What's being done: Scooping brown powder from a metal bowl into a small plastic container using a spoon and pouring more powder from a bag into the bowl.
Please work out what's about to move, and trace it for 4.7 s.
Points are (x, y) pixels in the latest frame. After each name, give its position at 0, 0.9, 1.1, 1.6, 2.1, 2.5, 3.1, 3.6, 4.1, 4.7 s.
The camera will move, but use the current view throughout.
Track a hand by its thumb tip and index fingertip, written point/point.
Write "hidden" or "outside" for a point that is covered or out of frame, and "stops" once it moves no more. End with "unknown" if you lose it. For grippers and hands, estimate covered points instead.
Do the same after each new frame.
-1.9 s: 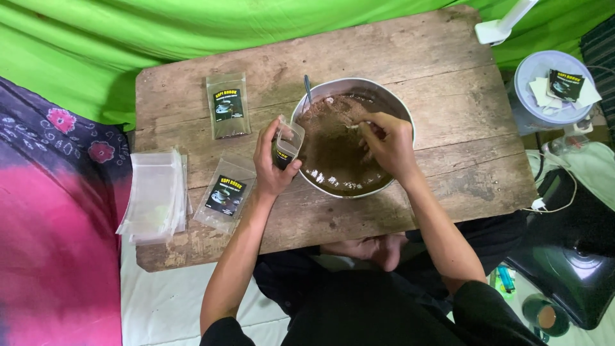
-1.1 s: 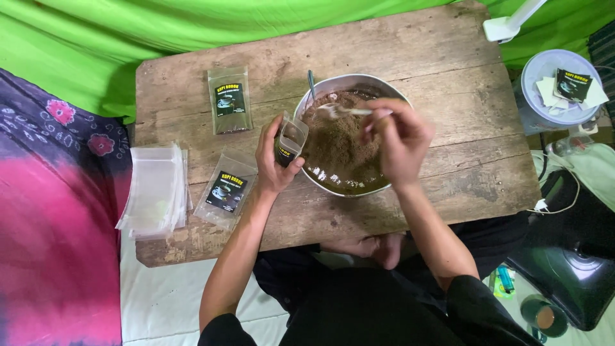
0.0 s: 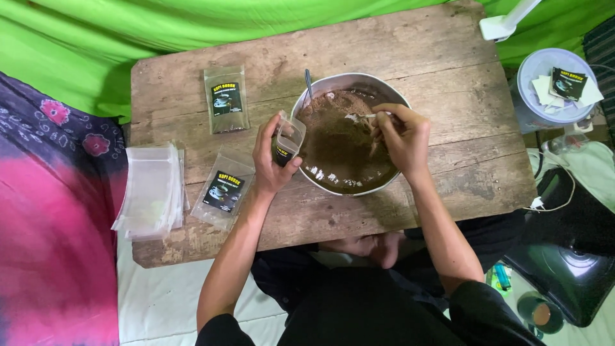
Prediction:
small white plastic spoon: (367, 116) (375, 114) (374, 112) (337, 116) (354, 111) (376, 127) (373, 126) (374, 121) (321, 124) (376, 120)
right hand: (382, 112)/(375, 108) (391, 109)/(384, 105) (399, 104)/(392, 102) (361, 111)/(351, 108) (375, 113)/(366, 108) (391, 118)/(384, 116) (386, 120)/(378, 118) (400, 109)/(392, 109) (341, 121)/(334, 120) (391, 117)/(384, 114)

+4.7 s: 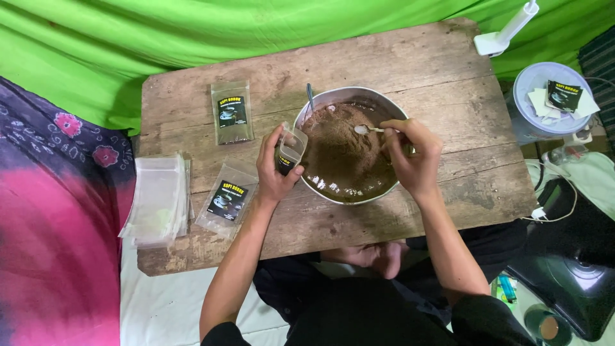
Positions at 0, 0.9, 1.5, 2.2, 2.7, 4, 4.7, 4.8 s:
small white plastic spoon: (374, 130) (369, 136) (376, 127) (367, 128) (321, 132) (370, 129) (321, 135) (319, 133)
right hand: (389, 127)/(382, 124) (372, 134)/(367, 131) (395, 120)/(388, 119) (391, 119)/(382, 118) (335, 140)/(330, 136) (385, 122)/(377, 120) (334, 139)/(329, 133) (336, 137)/(328, 133)

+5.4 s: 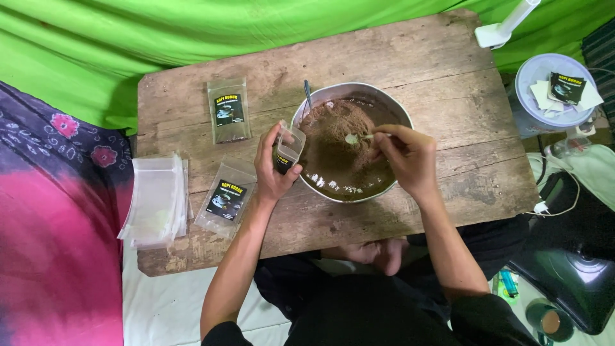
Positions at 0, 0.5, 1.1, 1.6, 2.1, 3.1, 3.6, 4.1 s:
small white plastic spoon: (366, 137) (370, 132) (370, 125) (322, 130) (373, 131) (369, 124) (369, 128) (369, 130)
right hand: (375, 134)/(370, 129) (370, 129)/(365, 125) (392, 117)/(385, 115) (334, 140)/(332, 137) (389, 133)/(383, 125) (381, 127)/(376, 117) stops

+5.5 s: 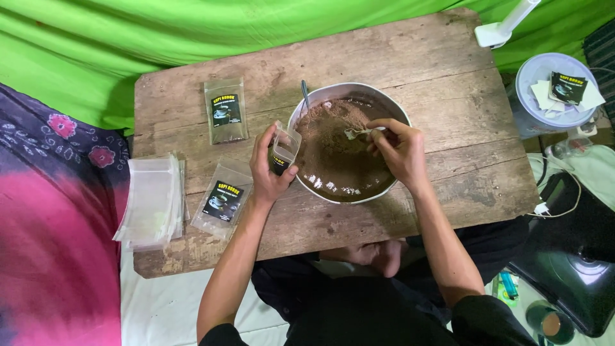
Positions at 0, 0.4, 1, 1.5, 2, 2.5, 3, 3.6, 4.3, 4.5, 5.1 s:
clear plastic pouch with black label: (283, 150) (283, 149) (284, 149) (284, 150) (284, 148) (283, 148) (281, 148) (280, 146) (256, 146) (285, 136) (337, 94)
small white plastic spoon: (364, 132) (370, 126) (362, 131) (369, 124) (365, 117) (342, 122) (372, 137) (377, 141) hidden hidden hidden
left hand: (299, 165)/(275, 123) (298, 164)/(275, 122) (298, 164)/(275, 123) (298, 163)/(275, 122) (299, 163)/(275, 122) (300, 163)/(277, 121) (298, 163)/(274, 121) (297, 160)/(271, 118) (222, 142)/(245, 91) (244, 122)/(288, 85) (349, 130)/(340, 119)
right hand: (374, 131)/(368, 123) (384, 124)/(381, 118) (374, 129)/(368, 122) (383, 124)/(378, 116) (387, 115)/(382, 108) (358, 125)/(350, 118) (387, 134)/(378, 129) (374, 138)/(378, 121) (365, 137)/(365, 163) (351, 135)/(324, 125) (349, 134)/(349, 119)

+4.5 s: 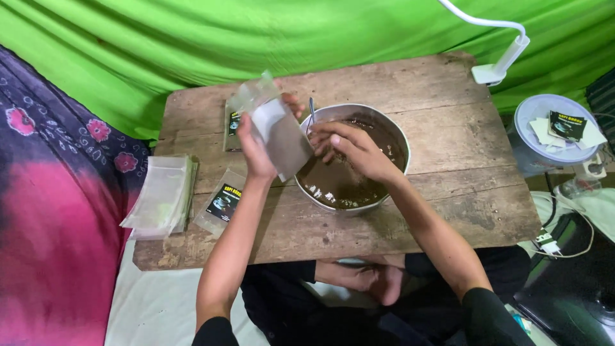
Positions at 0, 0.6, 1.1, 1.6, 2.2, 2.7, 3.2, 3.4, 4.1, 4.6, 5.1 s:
clear plastic pouch with black label: (274, 130) (325, 102) (323, 108) (321, 122) (326, 130) (326, 131) (323, 133) (323, 131) stops
left hand: (238, 114)/(279, 88) (333, 132)/(328, 125) (330, 139)/(322, 151) (327, 145)/(314, 161) (325, 149)/(316, 162) (324, 146)/(316, 160) (325, 148)/(312, 164) (323, 146)/(311, 166) (329, 150)/(319, 156) stops
right hand: (333, 135)/(312, 128) (335, 138)/(336, 126) (335, 137)/(335, 131) (334, 150)/(333, 155) (335, 155)/(337, 161) (334, 150)/(340, 159) (329, 149)/(335, 154) (332, 145)/(337, 153) (348, 137)/(341, 99) (375, 132)/(343, 98) (357, 135)/(339, 107)

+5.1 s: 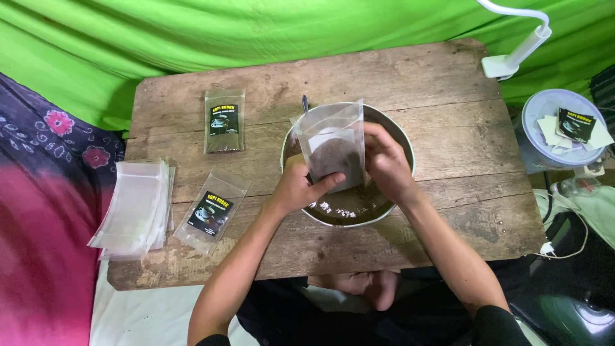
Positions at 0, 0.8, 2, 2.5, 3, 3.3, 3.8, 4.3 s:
clear plastic pouch with black label: (332, 147) (328, 141) (331, 130) (325, 127) (330, 134) (332, 133) (345, 141) (361, 156)
left hand: (345, 178)/(332, 176) (333, 171)/(326, 176) (339, 172)/(329, 172) (340, 177)/(321, 183) (341, 178)/(319, 189) (336, 173)/(318, 184) (346, 174)/(333, 164) (344, 178)/(335, 167)
right hand: (376, 159)/(354, 121) (341, 168)/(345, 172) (348, 166)/(352, 170) (343, 170)/(347, 173) (344, 176)/(348, 180) (346, 176)/(347, 180) (357, 170)/(357, 129) (413, 159)/(352, 134)

